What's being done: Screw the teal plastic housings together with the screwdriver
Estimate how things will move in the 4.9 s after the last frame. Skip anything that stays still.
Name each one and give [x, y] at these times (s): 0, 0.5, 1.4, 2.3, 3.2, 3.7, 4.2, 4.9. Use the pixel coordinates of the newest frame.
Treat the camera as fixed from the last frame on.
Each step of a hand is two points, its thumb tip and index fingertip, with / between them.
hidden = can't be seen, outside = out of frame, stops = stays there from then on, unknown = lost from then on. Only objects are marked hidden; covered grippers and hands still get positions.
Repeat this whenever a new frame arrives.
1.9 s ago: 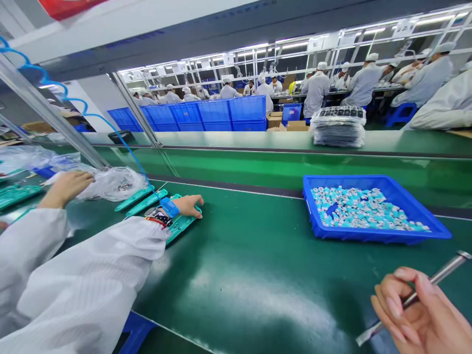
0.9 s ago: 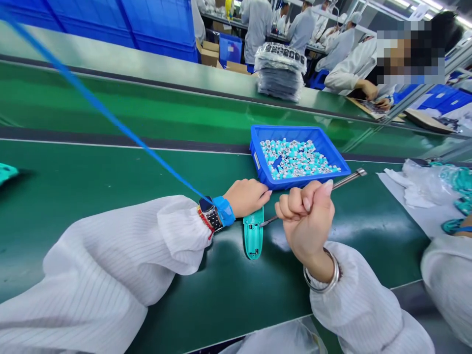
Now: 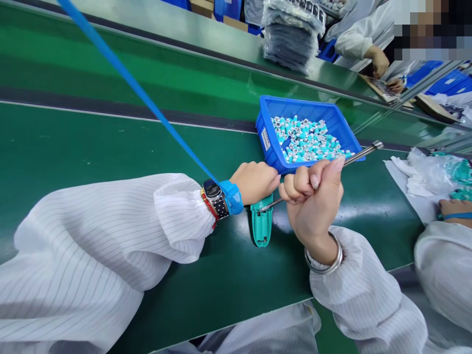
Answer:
metal screwdriver: [321, 176] [335, 198] [330, 185] [349, 224] [325, 247] [304, 151] [329, 115] [321, 126]
teal plastic housing: [262, 214] [263, 220] [261, 220] [260, 216] [260, 211] [245, 196] [245, 197] [217, 200]
left hand: [279, 179]/[267, 185] [278, 190]/[268, 191] [281, 182]/[265, 187] [279, 181]/[266, 187] [281, 180]/[272, 183] [261, 164]/[253, 172] [262, 166]/[254, 174] [251, 154]/[247, 172]
right hand: [355, 153]/[319, 187] [321, 190]/[299, 208] [347, 174]/[322, 191] [353, 216]/[325, 235] [307, 246]/[289, 258] [293, 161]/[298, 159] [306, 137]/[312, 130] [307, 130]/[311, 128]

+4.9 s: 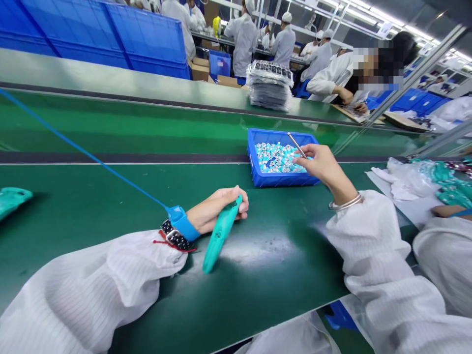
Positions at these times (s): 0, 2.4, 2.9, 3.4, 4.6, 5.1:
metal screwdriver: [304, 154] hidden [311, 201] [300, 199] [324, 194] [307, 200]
teal plastic housing: [222, 232] [343, 187] stops
teal plastic housing: hidden outside [248, 230] [260, 235] stops
left hand: [246, 191]/[246, 203] [64, 205]/[44, 186] [261, 204]/[252, 204] [269, 203]/[262, 207] stops

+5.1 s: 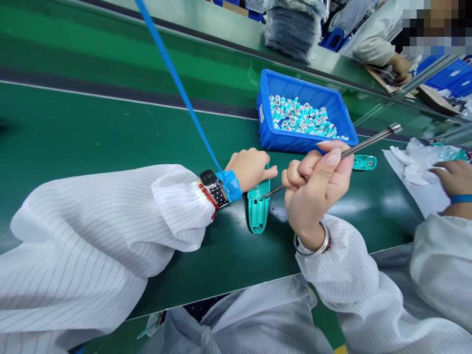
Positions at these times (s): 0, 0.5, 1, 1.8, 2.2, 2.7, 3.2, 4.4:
metal screwdriver: [332, 161] [336, 162] [331, 167] [317, 205] [305, 196] [313, 103] [304, 116] [332, 140]
teal plastic housing: [258, 201] [260, 201] [260, 202] [262, 197] [263, 193] [245, 178] [231, 177] [255, 190]
left hand: [276, 167]/[261, 172] [278, 166]/[262, 172] [276, 168]/[261, 172] [275, 166]/[263, 166] [281, 165]/[266, 171] [276, 156]/[263, 169] [252, 148]/[251, 164] [288, 218]/[248, 213]
right hand: [334, 150]/[323, 153] [369, 147]/[395, 150] [314, 164]/[298, 171] [308, 202]/[292, 199] [291, 198]/[277, 199] [302, 112]/[302, 113] [291, 123]/[294, 121] [295, 152]/[301, 165]

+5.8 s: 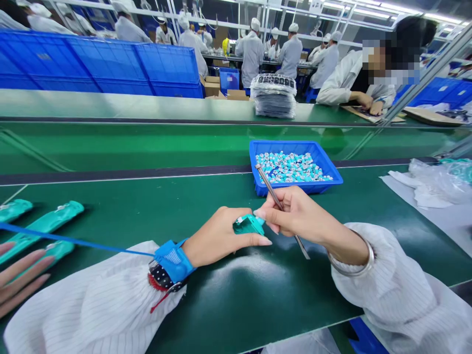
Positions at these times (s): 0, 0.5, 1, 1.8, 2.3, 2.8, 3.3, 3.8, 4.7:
metal screwdriver: [282, 210] [317, 222] [345, 232] [297, 209] [298, 207] [303, 212] [300, 207] [290, 217] [301, 252]
teal plastic housing: [249, 226] [365, 189] stops
teal plastic housing: [46, 259] [46, 259] [78, 249] [260, 244] [261, 246] stops
left hand: [271, 240]/[261, 233] [222, 267]/[223, 253] [144, 225]/[141, 203] [274, 210]/[266, 215] [274, 211]/[266, 216] [273, 211]/[266, 215] [272, 211]/[267, 217] [274, 212]/[268, 218] [272, 210]/[268, 213]

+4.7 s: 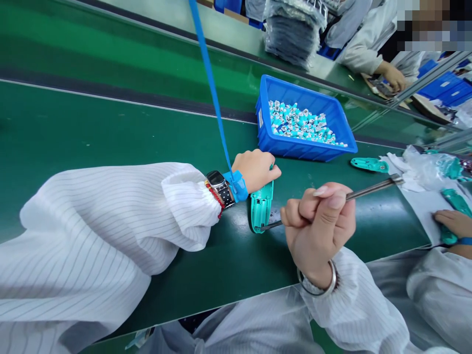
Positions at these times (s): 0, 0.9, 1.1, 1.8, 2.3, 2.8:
metal screwdriver: [332, 204] [348, 190] [344, 192] [341, 193] [327, 120] [307, 121]
teal plastic housing: [261, 202] [267, 192] [266, 193] [266, 191] [249, 200] [253, 204]
left hand: [275, 167]/[267, 171] [281, 168]/[270, 169] [280, 167]/[270, 168] [279, 167]/[269, 169] [267, 163]/[257, 166] [300, 195]/[279, 191]
right hand: [337, 194]/[319, 198] [346, 183]/[329, 189] [349, 184]/[330, 189] [321, 192]/[310, 193] [309, 124]/[306, 123] [296, 130]/[296, 127]

